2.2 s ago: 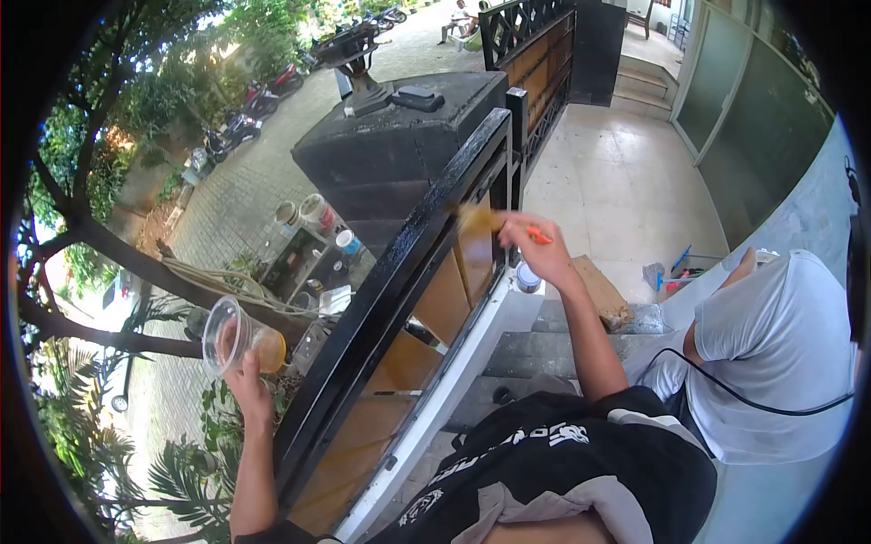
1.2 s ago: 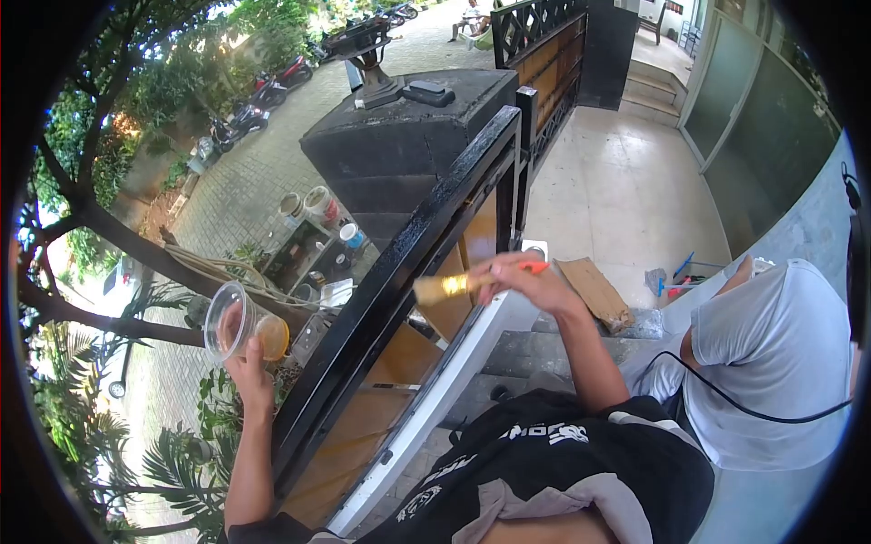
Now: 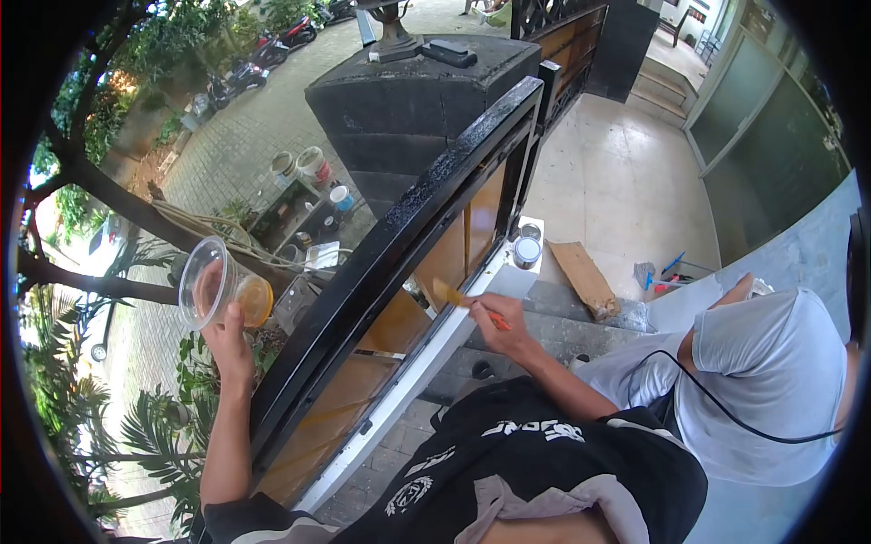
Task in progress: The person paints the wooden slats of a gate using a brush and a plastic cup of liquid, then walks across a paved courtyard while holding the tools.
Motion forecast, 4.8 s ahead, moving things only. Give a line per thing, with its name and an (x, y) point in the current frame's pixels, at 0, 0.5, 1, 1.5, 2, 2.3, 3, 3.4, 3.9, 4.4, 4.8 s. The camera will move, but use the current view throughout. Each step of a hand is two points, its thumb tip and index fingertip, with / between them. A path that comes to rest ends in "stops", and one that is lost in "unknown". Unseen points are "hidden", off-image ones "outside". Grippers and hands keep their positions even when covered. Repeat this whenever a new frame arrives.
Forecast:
paintbrush with orange-tipped handle: (471, 305) (487, 277) (521, 212) (542, 178) (502, 220) (513, 196) (500, 215) (558, 133) (545, 156) (627, 154) (521, 267)
left hand: (229, 300)/(212, 264) (229, 297)/(217, 264) (233, 298)/(221, 264) (233, 298)/(220, 263) (231, 294)/(219, 262) (232, 290)/(221, 259) (230, 285)/(219, 257) (230, 285)/(217, 257) (232, 284)/(222, 257) (243, 284)/(229, 253) (249, 286)/(229, 255)
right hand: (477, 308)/(468, 302) (492, 281)/(482, 274) (537, 213)/(516, 208) (539, 185)/(536, 169) (510, 243)/(492, 228) (522, 222)/(505, 208) (522, 234)/(499, 232) (555, 152)/(544, 143) (552, 164)/(541, 157) (629, 167)/(622, 149) (534, 286)/(527, 256)

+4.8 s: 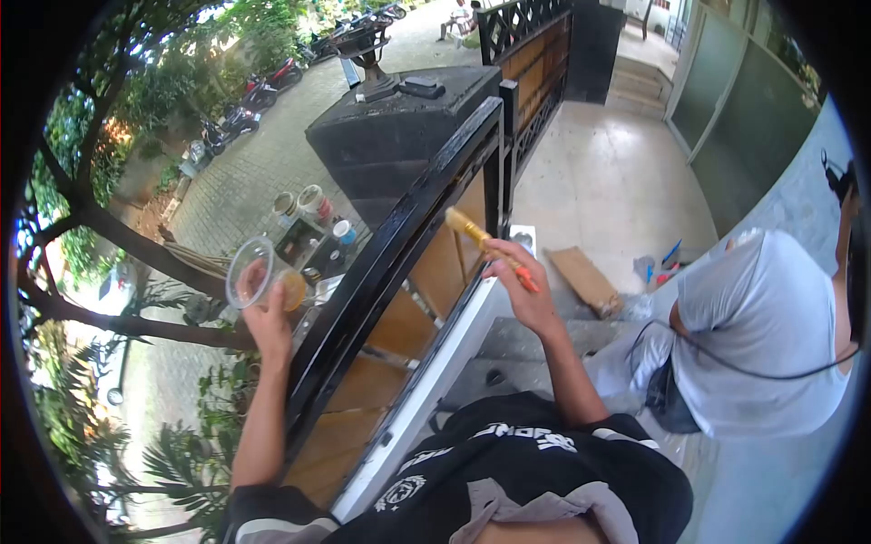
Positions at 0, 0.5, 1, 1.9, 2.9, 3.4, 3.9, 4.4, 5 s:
paintbrush with orange-tipped handle: (490, 248) (443, 322) (450, 331) (445, 345) (419, 354) (427, 370) (415, 369) (417, 316) (420, 307)
left hand: (279, 283)/(260, 263) (272, 281)/(260, 263) (256, 280)/(259, 261) (265, 282)/(262, 263) (263, 282)/(261, 264) (263, 284)/(262, 264) (266, 281)/(262, 263) (276, 273)/(265, 259) (281, 275)/(270, 261)
right hand: (502, 260)/(494, 239) (461, 324)/(444, 319) (453, 330)/(453, 326) (449, 345)/(451, 342) (434, 366)/(433, 357) (427, 377)/(426, 374) (430, 383)/(429, 379) (418, 340)/(411, 331) (420, 329)/(413, 320)

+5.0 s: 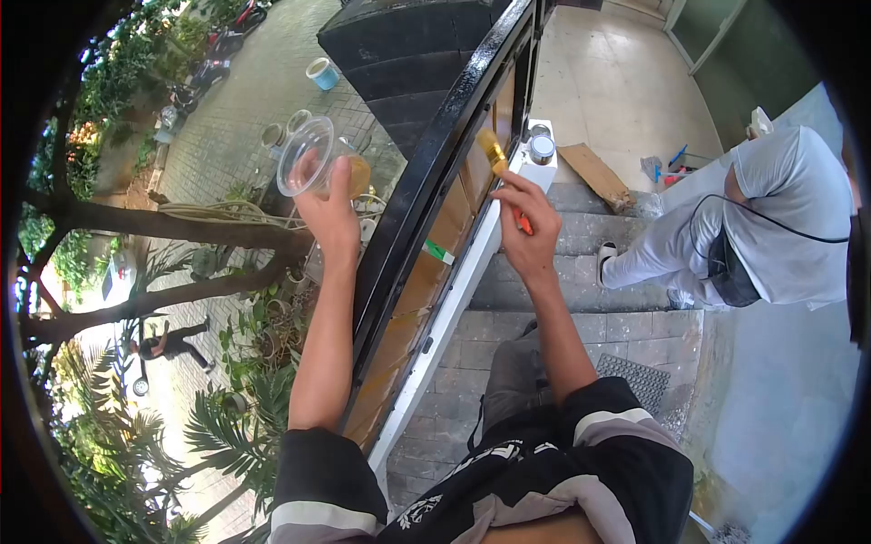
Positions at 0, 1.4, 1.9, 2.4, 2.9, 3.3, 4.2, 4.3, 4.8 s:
clear plastic cup: (321, 163) (312, 157) (253, 249) (318, 537) (239, 529) (228, 389) (247, 371) (248, 376) (257, 364)
paintbrush with orange-tipped handle: (505, 177) (443, 379) (499, 411) (428, 456) (462, 468) (513, 462) (435, 338) (445, 357) (432, 380)
left hand: (341, 160)/(317, 153) (351, 163)/(305, 161) (307, 252)/(232, 251) (344, 540)/(306, 528) (267, 538)/(230, 515) (242, 395)/(219, 371) (258, 376)/(239, 351) (255, 381)/(235, 353) (273, 375)/(253, 346)
right hand: (506, 201)/(500, 191) (463, 396)/(457, 397) (521, 412)/(505, 410) (429, 454)/(421, 449) (457, 468)/(459, 456) (511, 467)/(515, 456) (443, 342)/(441, 336) (447, 356)/(448, 355) (466, 393)/(445, 391)

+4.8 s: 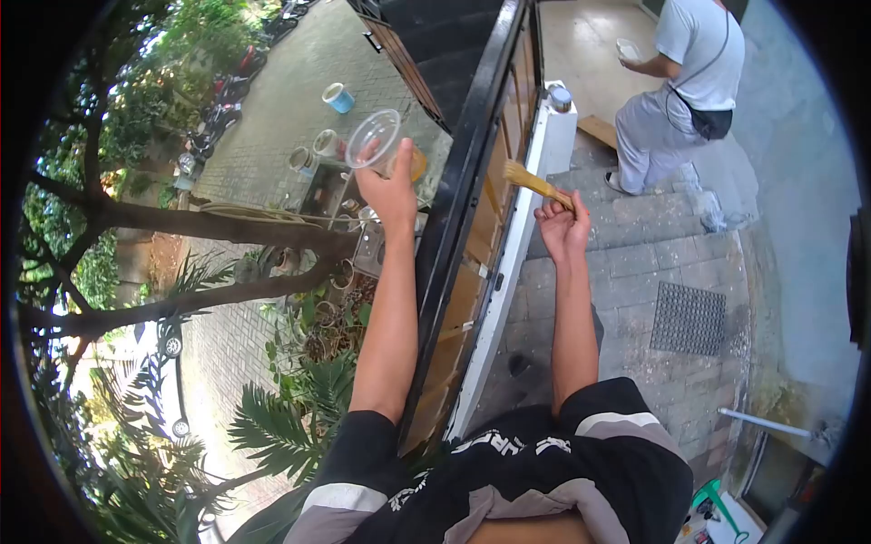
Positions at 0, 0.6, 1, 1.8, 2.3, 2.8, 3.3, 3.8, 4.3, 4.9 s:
clear plastic cup: (384, 147) (388, 149) (386, 148) (369, 151) (367, 146) (587, 459) (660, 520) (664, 493) (673, 467) (668, 466)
paintbrush with orange-tipped handle: (542, 188) (535, 208) (533, 264) (555, 65) (525, 104) (666, 453) (695, 529) (694, 502) (703, 471) (694, 467)
left hand: (407, 140)/(378, 140) (414, 145)/(377, 147) (413, 143)/(380, 142) (402, 151)/(352, 152) (415, 150)/(346, 150) (611, 441)/(571, 471) (667, 506)/(649, 538) (667, 481)/(647, 517) (676, 458)/(652, 487) (668, 458)/(651, 489)
right hand: (575, 194)/(556, 195) (558, 214)/(543, 212) (534, 257)/(536, 261) (574, 79)/(567, 65) (563, 127)/(545, 105) (693, 438)/(675, 442) (702, 518)/(698, 528) (698, 497)/(696, 502) (703, 471)/(702, 470) (692, 470)/(691, 462)

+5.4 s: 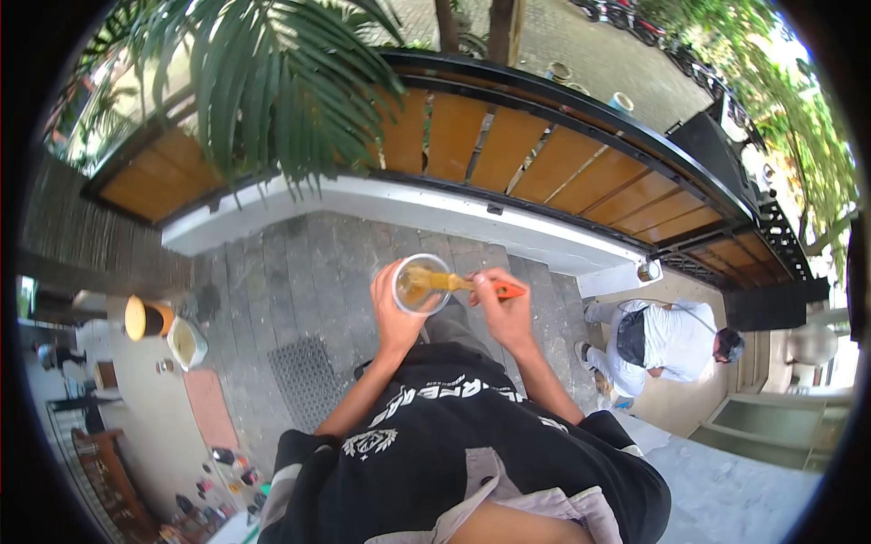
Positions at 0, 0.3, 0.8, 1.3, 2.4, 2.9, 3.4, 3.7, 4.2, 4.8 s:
clear plastic cup: (421, 284) (417, 282) (410, 273) (415, 275) (355, 288) (309, 291) (204, 319) (166, 332) (132, 331) (118, 297)
paintbrush with orange-tipped handle: (465, 284) (465, 284) (457, 270) (455, 280) (377, 320) (311, 313) (197, 325) (160, 334) (125, 339) (95, 296)
left hand: (436, 299)/(407, 265) (434, 296)/(405, 264) (428, 286)/(399, 256) (427, 288)/(402, 258) (373, 298)/(335, 274) (322, 298)/(285, 283) (215, 319)/(188, 324) (173, 328)/(154, 337) (138, 331)/(122, 332) (125, 297)/(113, 293)
right hand: (483, 274)/(471, 278) (474, 280)/(470, 280) (458, 270)/(458, 267) (454, 283)/(456, 277) (393, 343)/(380, 335) (326, 329)/(311, 320) (213, 328)/(197, 331) (173, 336)/(158, 339) (135, 347)/(128, 347) (100, 302)/(95, 297)

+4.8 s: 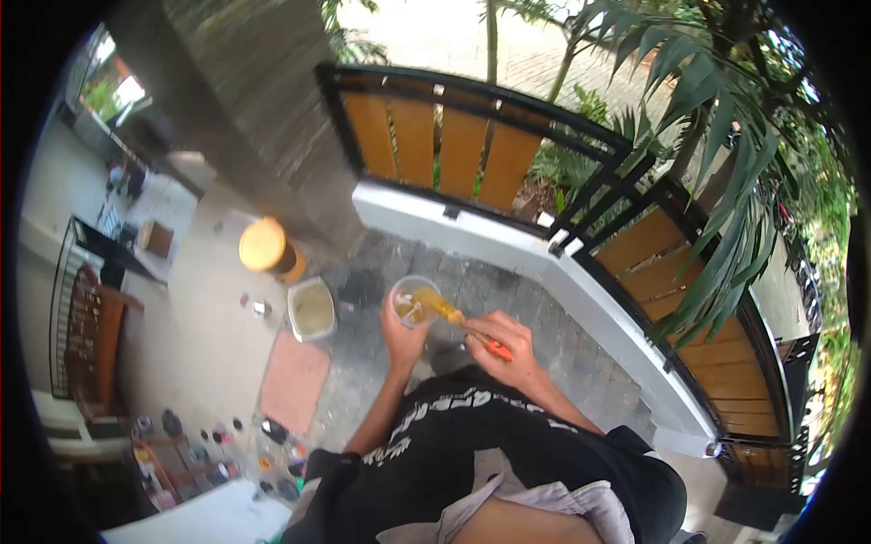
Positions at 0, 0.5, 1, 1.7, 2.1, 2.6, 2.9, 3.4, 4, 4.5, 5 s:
clear plastic cup: (414, 302) (430, 174) (416, 18) (424, 12) (427, 9) hidden hidden hidden hidden hidden hidden
paintbrush with orange-tipped handle: (460, 322) (531, 184) (533, 112) (498, 64) (486, 90) (469, 87) (472, 87) (470, 80) (477, 78) stops
left hand: (435, 314)/(402, 287) (450, 188)/(423, 160) (433, 27)/(421, 12) (457, 12)/(443, 6) (452, 11)/(442, 5) (454, 9)/(436, 10) (462, 13)/(442, 6) (457, 10)/(439, 9) (461, 9)/(442, 7) (462, 11)/(446, 9) (464, 15)/(452, 8)
right hand: (472, 342)/(468, 328) (559, 191)/(539, 190) (566, 113)/(545, 108) (519, 51)/(507, 59) (497, 78)/(490, 87) (478, 77)/(474, 86) (477, 77)/(475, 88) (477, 70)/(474, 80) (481, 67)/(479, 79) (479, 68)/(481, 80) (478, 73)/(482, 87)

